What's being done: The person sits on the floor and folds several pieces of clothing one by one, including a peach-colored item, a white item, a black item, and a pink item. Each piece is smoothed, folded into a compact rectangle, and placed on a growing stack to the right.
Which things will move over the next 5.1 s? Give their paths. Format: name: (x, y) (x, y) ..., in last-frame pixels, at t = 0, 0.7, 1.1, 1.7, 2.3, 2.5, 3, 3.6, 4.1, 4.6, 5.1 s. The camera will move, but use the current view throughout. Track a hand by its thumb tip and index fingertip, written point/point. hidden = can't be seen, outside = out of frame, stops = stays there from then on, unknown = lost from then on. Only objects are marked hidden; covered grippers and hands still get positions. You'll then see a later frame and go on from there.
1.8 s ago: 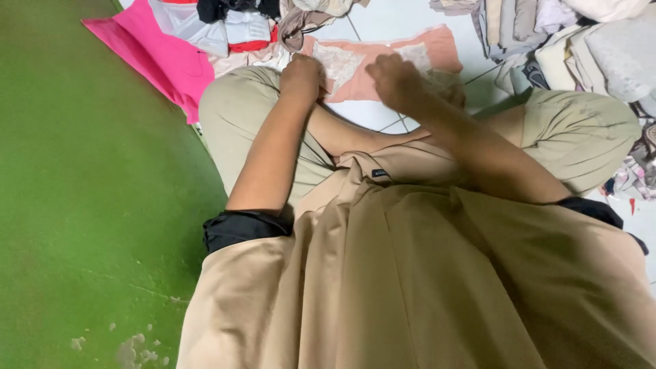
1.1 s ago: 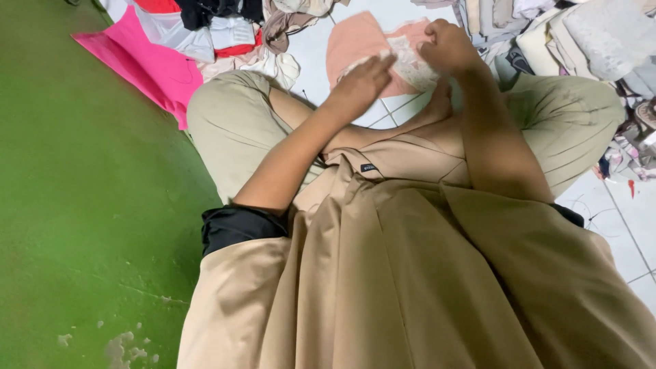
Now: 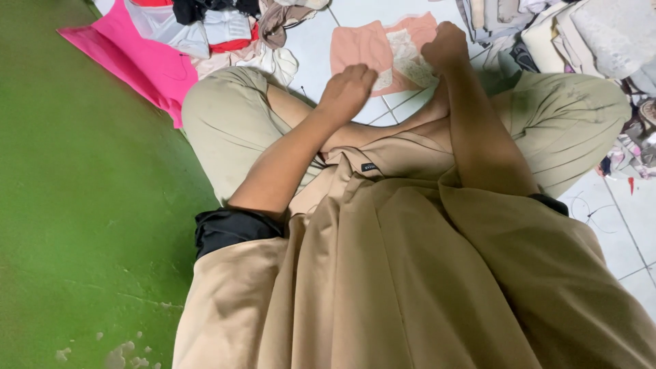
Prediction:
peach underwear with white lace: (383, 54) (363, 57) (363, 61) (362, 61) (364, 63) (362, 56) (375, 54) (368, 48) (367, 58) (367, 48) (366, 51)
left hand: (361, 86)/(368, 80) (357, 80)/(348, 74) (338, 77)/(342, 71) (338, 79)/(340, 70) (349, 53)/(345, 59) (338, 40)/(343, 45) (358, 48)/(358, 51) (348, 62)/(360, 52) (338, 76)/(346, 68) (342, 36)/(339, 57) (344, 38)/(340, 57)
right hand: (432, 49)/(438, 36) (365, 64)/(358, 56) (381, 33)/(362, 39) (353, 98)/(358, 48) (385, 57)/(378, 44) (373, 32)/(381, 34) (385, 34)/(380, 22) (380, 44)/(386, 50) (385, 79)/(392, 72) (386, 27)/(382, 37) (386, 34)/(399, 43)

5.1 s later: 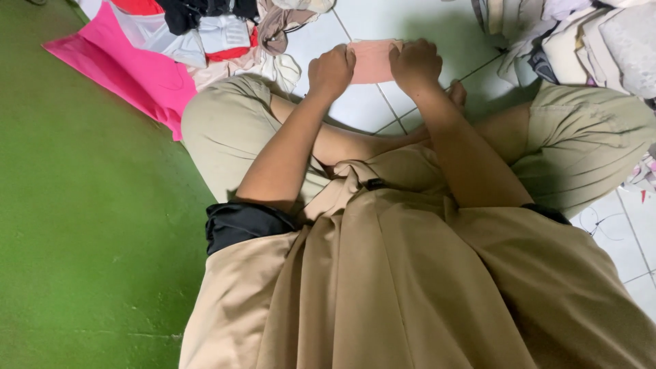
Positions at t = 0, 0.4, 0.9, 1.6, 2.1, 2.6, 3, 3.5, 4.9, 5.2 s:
peach underwear with white lace: (372, 60) (378, 59) (380, 62) (381, 57) (372, 59) (374, 84) (372, 82) (374, 90) outside outside
cream underwear: (304, 4) (304, 4) (304, 4) (304, 4) (304, 4) (304, 4) (304, 4) (304, 4) outside outside
left hand: (349, 48)/(345, 67) (379, 81)/(374, 42) (376, 86)/(374, 43) (360, 71)/(372, 42) (363, 68)/(372, 38) (357, 77)/(358, 61) (350, 70)/(348, 79) (360, 76)/(351, 69) outside outside
right hand: (394, 44)/(408, 51) (395, 41)/(409, 50) (408, 44)/(418, 46) (380, 77)/(379, 47) (395, 69)/(384, 52) (397, 92)/(388, 91) (383, 94)/(390, 88) (381, 96)/(383, 76) outside outside

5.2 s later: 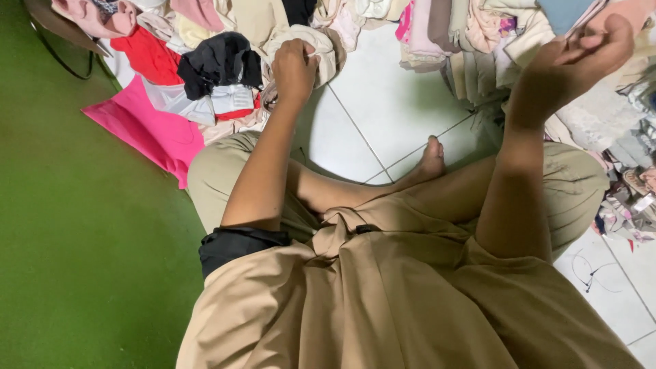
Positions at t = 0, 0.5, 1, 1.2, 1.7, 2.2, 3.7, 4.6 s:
cream underwear: (310, 51) (328, 90) (377, 151) (371, 154) (366, 143) (362, 117) (365, 119) (368, 123)
left hand: (313, 59)/(309, 55) (329, 56)/(321, 54) (359, 118)/(345, 117) (345, 128)/(333, 123) (243, 127)/(234, 125) (273, 84)/(268, 78) (353, 163)/(355, 154) (344, 106)/(342, 89)
right hand: (572, 52)/(599, 19) (447, 96)/(437, 82) (382, 152)/(382, 120) (379, 159)/(399, 104) (475, 104)/(483, 99) (443, 74)/(445, 65) (383, 164)/(386, 147) (394, 97)/(396, 88)

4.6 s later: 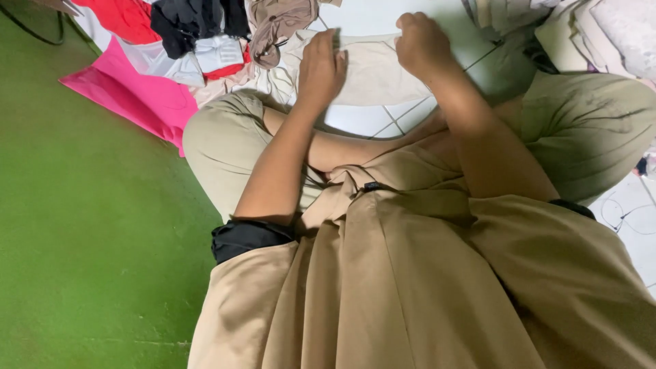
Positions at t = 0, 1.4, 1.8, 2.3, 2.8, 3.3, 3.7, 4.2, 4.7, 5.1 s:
cream underwear: (369, 72) (381, 72) (373, 72) (364, 70) (362, 72) (367, 84) (372, 80) (378, 84) (377, 88) (374, 89)
left hand: (341, 53)/(337, 32) (350, 63)/(354, 46) (333, 70)/(307, 47) (321, 78)/(307, 60) (329, 61)/(310, 63) (362, 71)/(361, 56) (390, 109)/(392, 80) (371, 99)/(374, 65) (375, 120)/(374, 67) (353, 81)/(346, 69)
right hand: (400, 37)/(401, 25) (418, 43)/(420, 32) (411, 37)/(403, 28) (386, 79)/(376, 43) (375, 89)/(376, 44) (376, 62)/(374, 54) (390, 61)/(392, 51) (405, 54)/(405, 34) (403, 62)/(392, 56) (397, 66)/(396, 49)

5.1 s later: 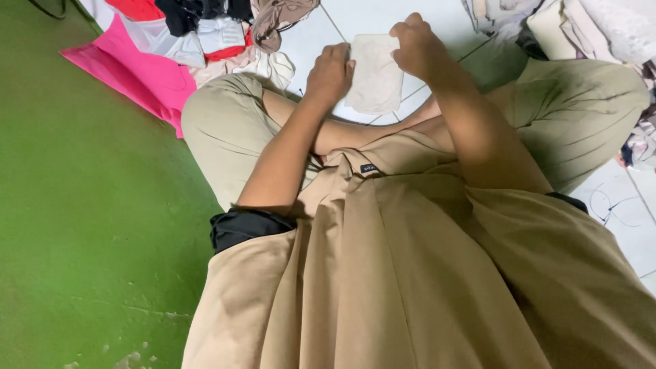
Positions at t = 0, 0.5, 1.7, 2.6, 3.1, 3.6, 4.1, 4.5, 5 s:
cream underwear: (374, 74) (372, 78) (367, 56) (362, 52) (357, 37) (358, 43) stops
left hand: (354, 63)/(347, 53) (361, 92)/(352, 88) (365, 77)/(355, 46) (345, 84)/(347, 68) (346, 38)/(334, 54) (341, 39)/(334, 51) (357, 51)/(362, 32) (357, 60)/(368, 38) (354, 59)/(364, 39)
right hand: (397, 52)/(397, 35) (392, 78)/(388, 69) (383, 61)/(379, 52) (388, 73)/(389, 67) (373, 26)/(377, 25) (371, 24)/(384, 26) (373, 28)/(383, 32) (382, 23)/(382, 18) (386, 33)/(377, 36)

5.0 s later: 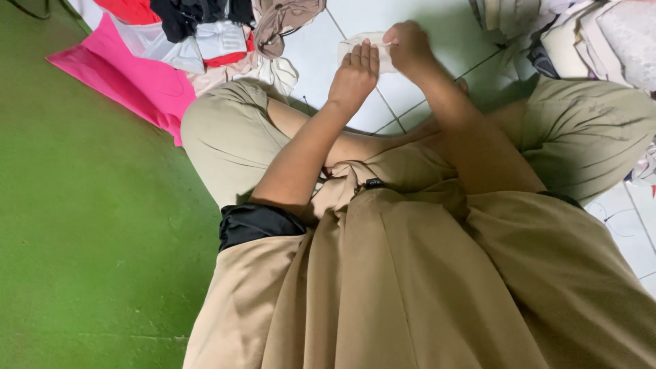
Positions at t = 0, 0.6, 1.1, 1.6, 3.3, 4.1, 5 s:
cream underwear: (370, 52) (374, 68) (373, 99) (354, 90) hidden hidden hidden
small white garment: hidden hidden hidden hidden outside outside (387, 76)
left hand: (362, 66)/(373, 47) (364, 80)/(374, 58) (371, 83)/(365, 75) (349, 69)/(341, 71) (321, 22)/(323, 14) (329, 20)/(333, 14) (363, 87)/(370, 74)
right hand: (397, 41)/(386, 43) (366, 76)/(379, 51) (378, 104)/(378, 74) (367, 120)/(360, 98) outside outside (387, 105)/(379, 78)

